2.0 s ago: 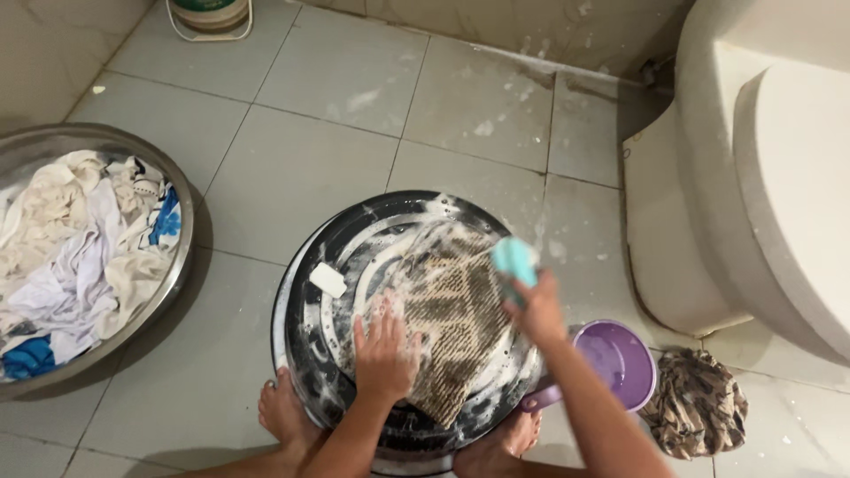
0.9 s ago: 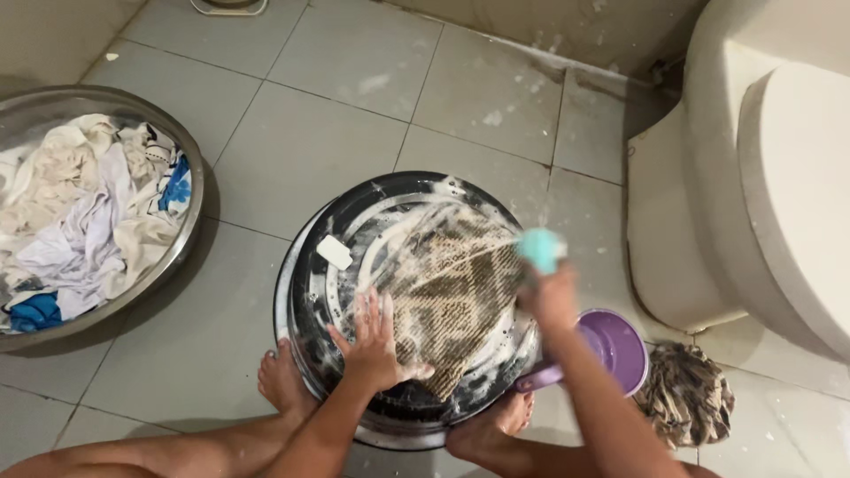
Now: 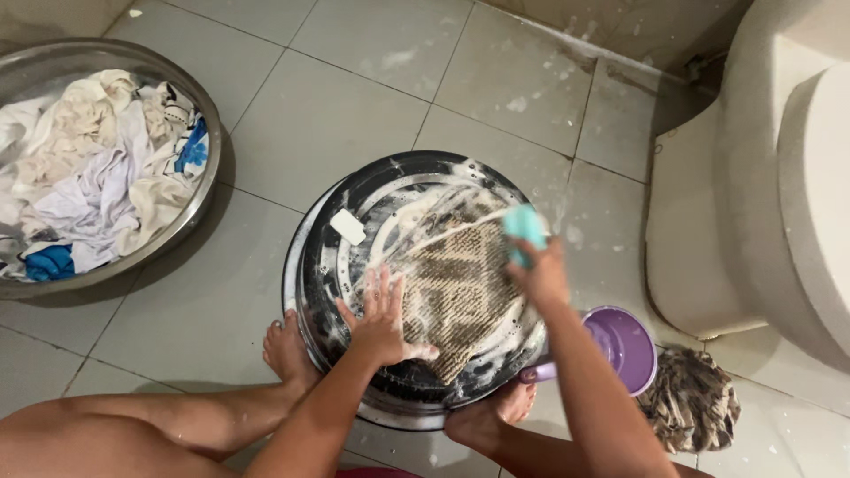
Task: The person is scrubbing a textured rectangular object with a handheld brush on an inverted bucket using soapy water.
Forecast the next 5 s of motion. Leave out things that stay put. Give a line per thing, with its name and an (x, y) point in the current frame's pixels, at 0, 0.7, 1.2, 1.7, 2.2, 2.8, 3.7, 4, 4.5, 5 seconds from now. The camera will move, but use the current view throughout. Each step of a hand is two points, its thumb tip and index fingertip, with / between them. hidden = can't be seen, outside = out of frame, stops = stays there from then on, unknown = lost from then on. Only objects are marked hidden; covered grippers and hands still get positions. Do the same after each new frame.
turquoise scrub brush: (523, 232) (427, 249) (398, 261) (411, 258) (422, 293) (563, 308) (452, 334) (508, 298) (554, 291) (562, 293)
brown patterned woven cloth: (456, 289) (474, 281) (473, 284) (472, 281) (474, 273) (464, 292) (462, 279) (456, 284) (456, 286) (438, 261)
left hand: (436, 356)/(397, 279) (436, 356)/(395, 279) (434, 356)/(396, 280) (436, 361)/(397, 281) (434, 364)/(398, 279) (402, 292)/(390, 276) (445, 358)/(413, 321) (451, 354)/(414, 325) (441, 348)/(428, 327) (394, 298)/(351, 290)
right hand: (501, 275)/(500, 244) (453, 279)/(426, 256) (434, 287)/(403, 269) (435, 288)/(406, 265) (434, 322)/(437, 298) (550, 331)/(560, 302) (466, 376)/(450, 352) (500, 339)/(491, 313) (542, 310)/(556, 279) (548, 309)/(563, 285)

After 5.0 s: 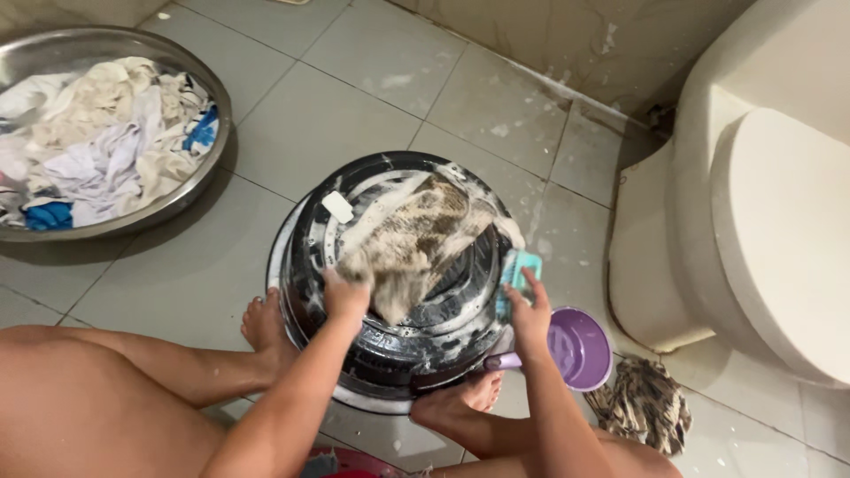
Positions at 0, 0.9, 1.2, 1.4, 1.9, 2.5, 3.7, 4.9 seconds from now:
turquoise scrub brush: (519, 278) (472, 314) (533, 311) (562, 283) (496, 276) (482, 280) (481, 284) (467, 294)
brown patterned woven cloth: (412, 242) (456, 235) (458, 266) (429, 289) (417, 294) (414, 291) (418, 292) (429, 308)
left hand: (370, 270)/(331, 260) (457, 241)/(461, 237) (412, 264)/(413, 266) (387, 293)/(378, 292) (357, 278)/(358, 295) (361, 279)/(360, 291) (384, 298)/(385, 288) (396, 307)/(396, 318)
right hand: (506, 290)/(521, 271) (479, 301)/(482, 285) (541, 294)/(554, 285) (533, 290)/(556, 280) (476, 307)/(480, 284) (458, 313)/(462, 292) (473, 300)/(482, 278) (467, 331)/(477, 289)

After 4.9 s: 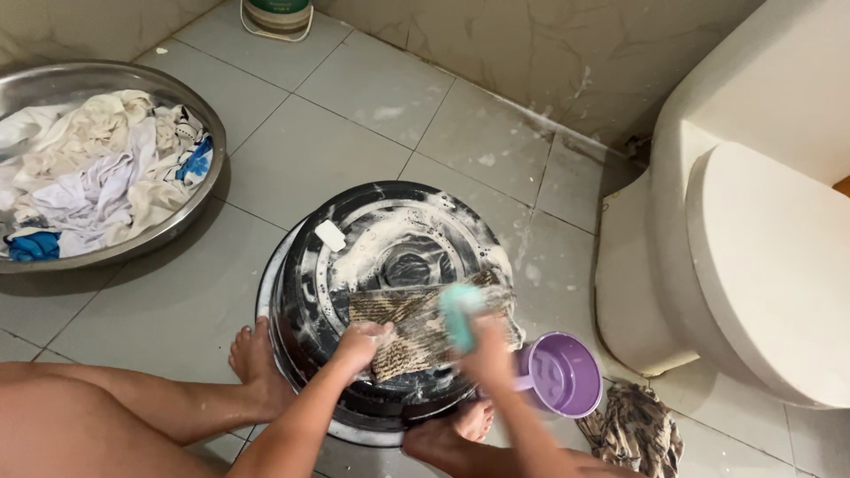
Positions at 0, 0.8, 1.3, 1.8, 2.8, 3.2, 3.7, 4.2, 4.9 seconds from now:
turquoise scrub brush: (460, 313) (503, 303) (507, 301) (503, 302) (469, 302) (503, 300) (522, 301) (491, 304) (445, 314)
brown patterned woven cloth: (422, 328) (424, 326) (426, 324) (425, 322) (425, 320) (428, 320) (430, 317) (409, 295) (419, 294)
left hand: (390, 328)/(390, 338) (385, 324)/(381, 332) (384, 321)/(383, 335) (386, 320)/(384, 335) (386, 313)/(381, 326) (385, 313)/(381, 325) (398, 331)/(390, 330) (362, 296)/(339, 278) (361, 322)/(343, 317)
right hand: (460, 350)/(470, 308) (484, 338)/(504, 292) (484, 333)/(511, 290) (480, 336)/(496, 292) (459, 343)/(467, 297) (476, 332)/(500, 288) (499, 330)/(531, 293) (466, 332)/(496, 298) (440, 351)/(450, 312)

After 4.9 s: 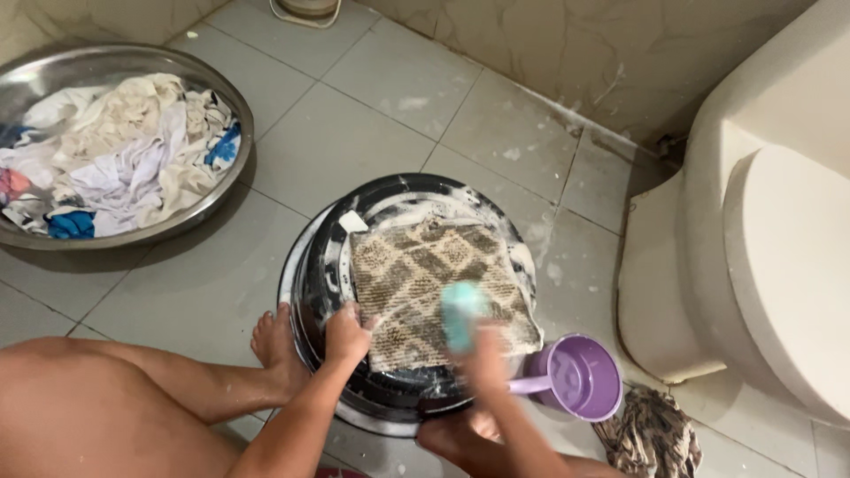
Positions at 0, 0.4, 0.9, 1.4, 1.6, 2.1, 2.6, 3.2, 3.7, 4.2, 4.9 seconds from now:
turquoise scrub brush: (462, 315) (545, 303) (520, 303) (535, 310) (567, 323) (486, 313) (546, 324) (540, 305) (548, 326) (499, 313) (506, 316)
brown patterned woven cloth: (436, 292) (435, 293) (438, 293) (438, 298) (452, 304) (435, 332) (445, 331) (429, 252) (441, 319) (432, 307) (425, 308)
left hand: (376, 319)/(359, 313) (373, 319)/(356, 316) (393, 283)/(395, 283) (380, 304)/(377, 297) (389, 310)/(398, 301) (397, 336)/(377, 332) (393, 336)/(369, 316) (442, 232)/(437, 218) (409, 375)/(425, 369) (387, 351)/(403, 330) (419, 391)/(432, 354)
right hand: (455, 351)/(466, 313) (521, 319)/(557, 291) (511, 320)/(527, 303) (541, 325)/(535, 315) (577, 351)/(563, 339) (481, 350)/(506, 326) (539, 332)/(557, 310) (546, 321)/(548, 290) (548, 328)/(556, 317) (477, 339)/(505, 323) (498, 326)/(514, 301)

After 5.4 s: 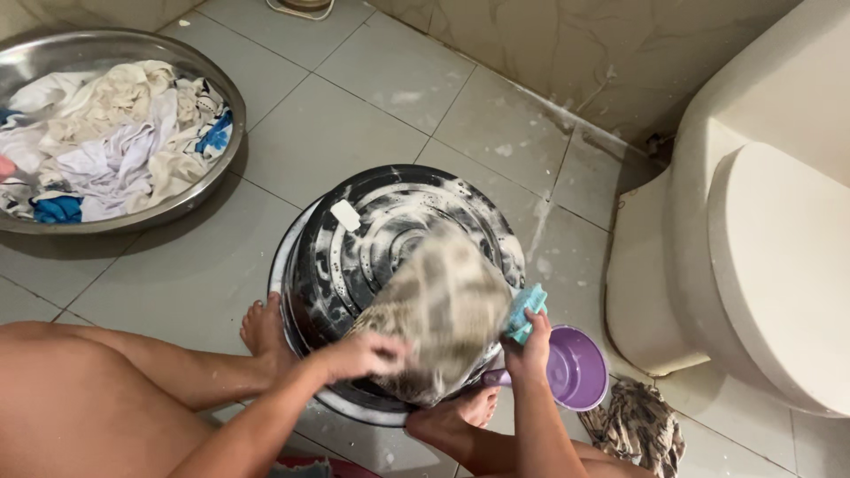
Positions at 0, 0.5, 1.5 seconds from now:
turquoise scrub brush: (525, 313) (517, 314) (514, 294)
brown patterned woven cloth: (436, 312) (436, 318) (404, 275)
left hand: (404, 367)/(417, 351) (407, 314)/(397, 300) (386, 336)/(366, 283)
right hand: (527, 312)/(533, 301) (511, 314)/(530, 307) (489, 317)/(493, 297)

